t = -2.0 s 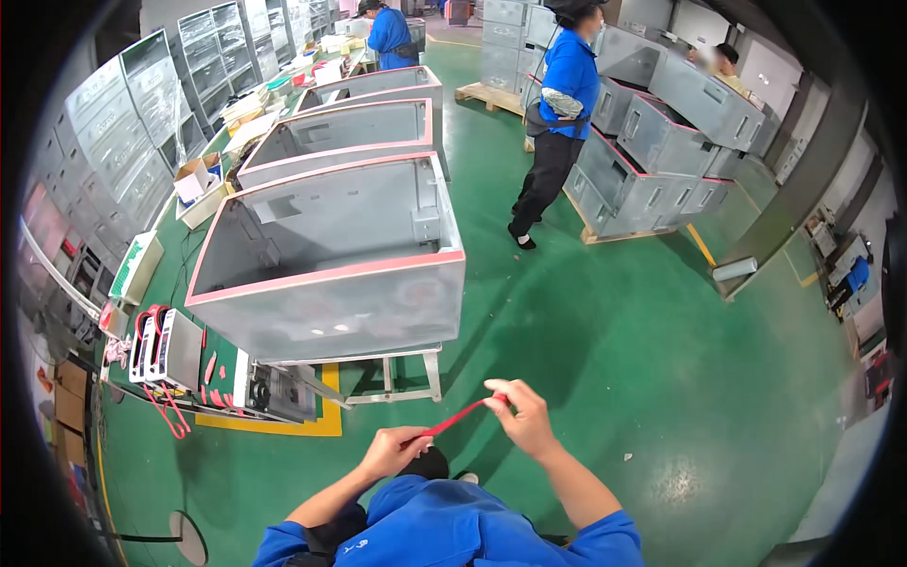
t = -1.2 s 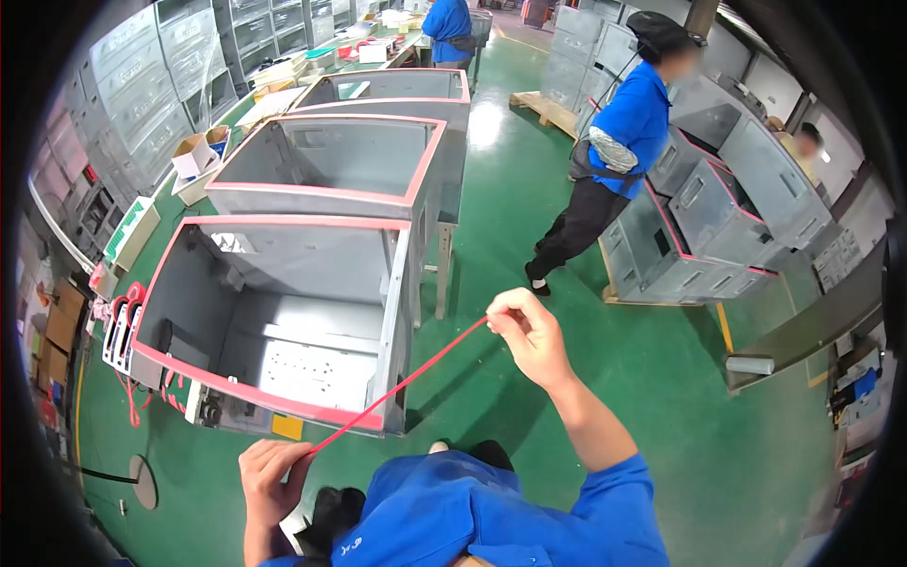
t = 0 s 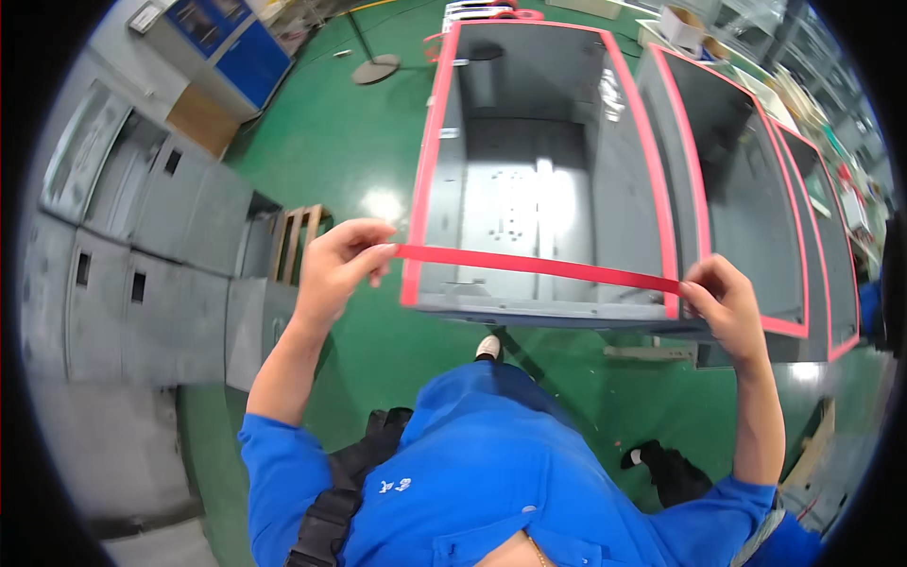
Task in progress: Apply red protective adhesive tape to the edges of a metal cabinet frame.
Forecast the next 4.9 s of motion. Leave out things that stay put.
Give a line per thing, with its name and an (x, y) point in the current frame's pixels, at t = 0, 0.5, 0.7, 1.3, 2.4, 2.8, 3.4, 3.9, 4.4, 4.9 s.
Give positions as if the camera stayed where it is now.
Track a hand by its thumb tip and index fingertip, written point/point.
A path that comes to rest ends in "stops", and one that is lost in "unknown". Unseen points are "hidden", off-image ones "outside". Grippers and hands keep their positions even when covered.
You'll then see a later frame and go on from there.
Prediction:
red adhesive tape strip: (541, 265) (538, 288) (548, 297) (545, 300) (549, 301) (548, 301) (550, 301) (534, 306) (548, 306) (534, 304)
left hand: (389, 248)/(390, 245) (392, 277)/(387, 280) stops
right hand: (685, 287)/(691, 287) (678, 290)/(683, 290) (675, 298)/(680, 298) (668, 302)/(669, 300) (667, 305)/(667, 300) (667, 306)/(668, 302) (671, 294)/(672, 283) (680, 331)/(685, 308) (671, 329)/(677, 301) (679, 329)/(679, 300)

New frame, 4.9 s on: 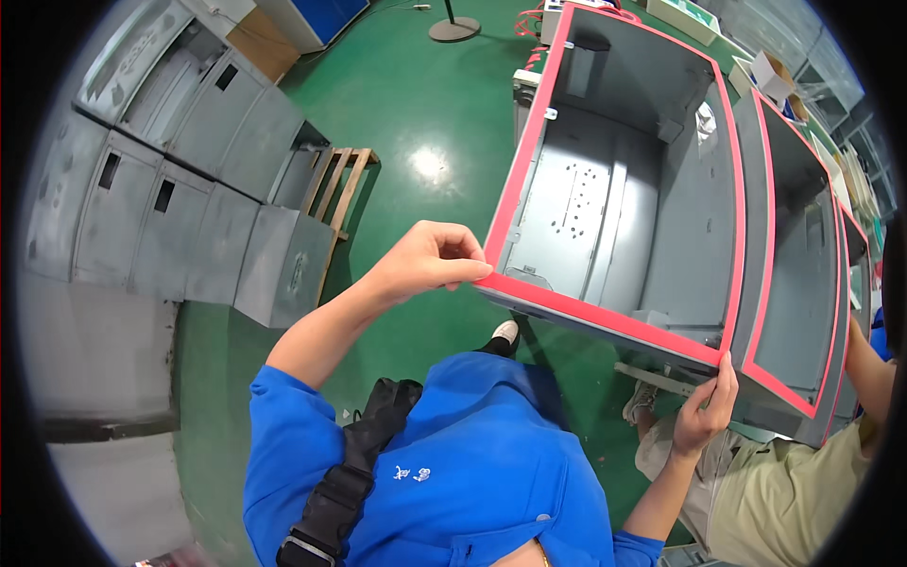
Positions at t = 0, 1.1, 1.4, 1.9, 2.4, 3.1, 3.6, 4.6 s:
left hand: (490, 270)/(478, 270) (490, 276)/(481, 274) (477, 263)/(475, 244) (476, 270)/(486, 240) (465, 268)/(479, 250) (464, 267)/(481, 248) (467, 265)/(481, 248) (463, 255)/(479, 239)
right hand: (720, 381)/(731, 354) (721, 379)/(732, 352) (719, 380)/(732, 353) (708, 378)/(735, 358) (703, 381)/(727, 353) (701, 374)/(731, 356) (719, 360)/(726, 336) (724, 353)/(723, 346)

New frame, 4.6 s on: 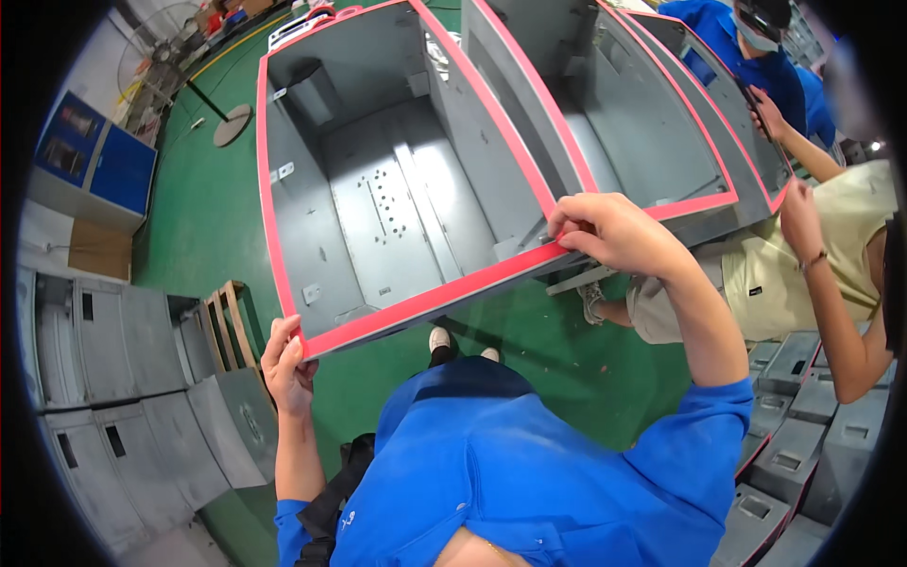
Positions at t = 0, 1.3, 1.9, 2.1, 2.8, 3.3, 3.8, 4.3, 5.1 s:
red adhesive tape strip: (432, 299) (434, 296) (437, 295) (439, 293) (441, 298) (445, 302) (443, 313) (444, 314) (446, 301)
left hand: (296, 341)/(300, 317) (294, 341)/(295, 317) (294, 340)/(296, 317) (290, 340)/(292, 318) (301, 342)/(303, 320) (294, 333)/(283, 300) (291, 340)/(295, 304) (294, 346)/(300, 314) (287, 332)/(298, 301)
right hand: (569, 239)/(563, 234) (566, 241)/(563, 236) (566, 241)/(561, 237) (563, 242)/(560, 234) (581, 244)/(581, 233) (578, 276)/(574, 239) (575, 285)/(576, 244) (574, 278)/(577, 241) (567, 278)/(577, 233)

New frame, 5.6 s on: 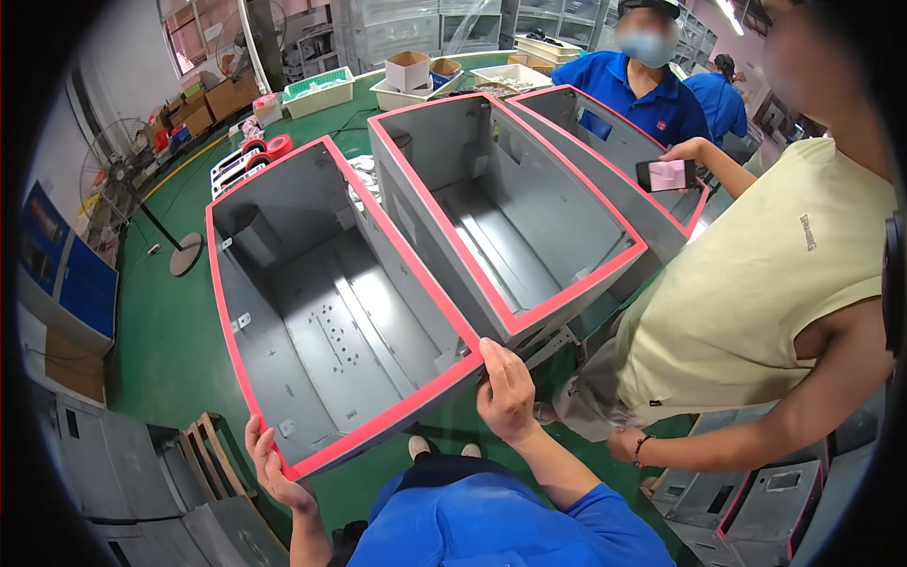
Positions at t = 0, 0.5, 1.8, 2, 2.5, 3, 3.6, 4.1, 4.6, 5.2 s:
red adhesive tape strip: (390, 417) (396, 417) (367, 423) (362, 425) (372, 429) (428, 412) (366, 433) (365, 434) (362, 436) (292, 440)
left hand: (271, 456)/(275, 432) (268, 453)/(272, 429) (279, 461)/(284, 436) (305, 480)/(313, 464) (310, 474)/(317, 473) (343, 412)/(375, 393) (414, 392)/(444, 400) (415, 393)/(443, 395) (408, 401)/(437, 395) (300, 476)/(308, 461)
right hand: (497, 376)/(488, 343) (491, 373)/(487, 340) (514, 357)/(502, 345) (522, 340)/(510, 344) (519, 334)/(517, 343) (532, 345)/(519, 342) (492, 405)/(483, 391) (454, 413)/(452, 385) (440, 415)/(429, 382) (343, 471)/(334, 448)

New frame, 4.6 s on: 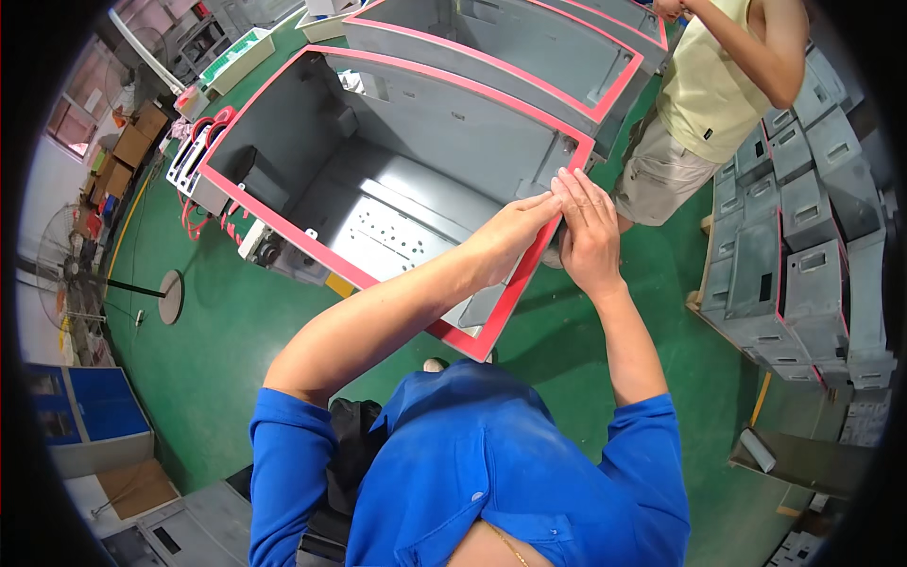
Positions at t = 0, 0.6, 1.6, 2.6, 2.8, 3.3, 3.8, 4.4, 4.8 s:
red adhesive tape strip: (539, 248) (537, 242) (558, 215) (545, 230) (543, 238) stops
left hand: (555, 199)/(563, 197) (473, 359)/(487, 321) (487, 361)/(500, 336) (484, 359)/(492, 345) (476, 364)/(491, 352) (335, 306)/(344, 292) (224, 153)/(222, 130) (229, 139)/(232, 120) (231, 138)/(233, 118)
right hand: (574, 215)/(560, 179) (518, 318)/(503, 292) (595, 168)/(591, 134) (554, 249)/(545, 218) (591, 175)/(585, 139) (538, 311)/(536, 265) (449, 376)/(497, 342) (545, 157)/(598, 142) (532, 193)/(588, 170)

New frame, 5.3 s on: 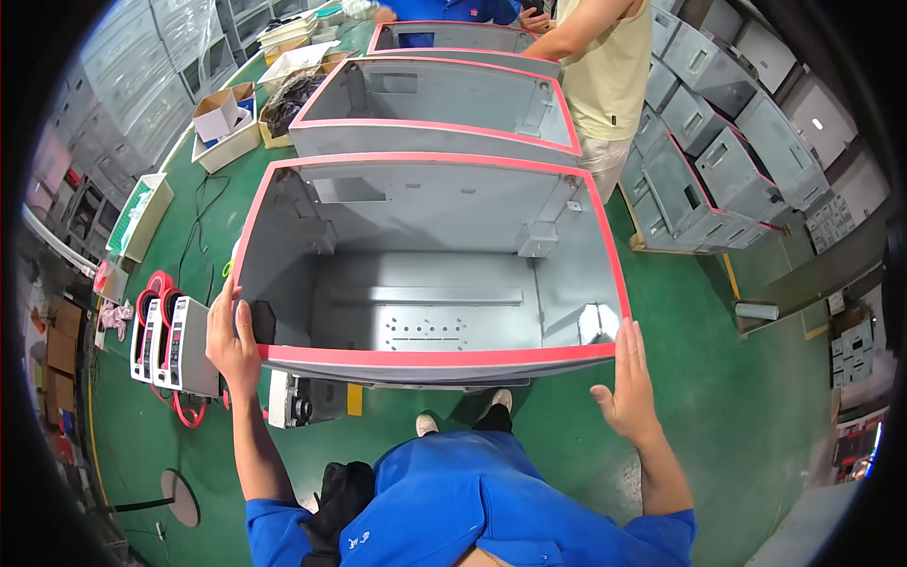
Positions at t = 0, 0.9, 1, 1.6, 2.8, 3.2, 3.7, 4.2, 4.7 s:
gray open metal cabinet: (428, 272) (404, 268) (403, 266) (438, 268) (442, 284) stops
left hand: (239, 304)/(229, 279) (217, 317)/(214, 295) (214, 312)/(214, 291) (201, 314)/(211, 295) (472, 339)/(435, 330) (486, 332)/(445, 326) (489, 325)/(453, 313) (497, 313)/(472, 300) (536, 355)/(530, 317)
right hand: (595, 388)/(623, 327) (629, 321)/(631, 292) (627, 324)/(631, 294) (619, 333)/(629, 294) (615, 304)/(594, 289) (615, 304)/(595, 294) (608, 277)/(586, 263) (584, 193)/(575, 169) (619, 381)/(607, 346)

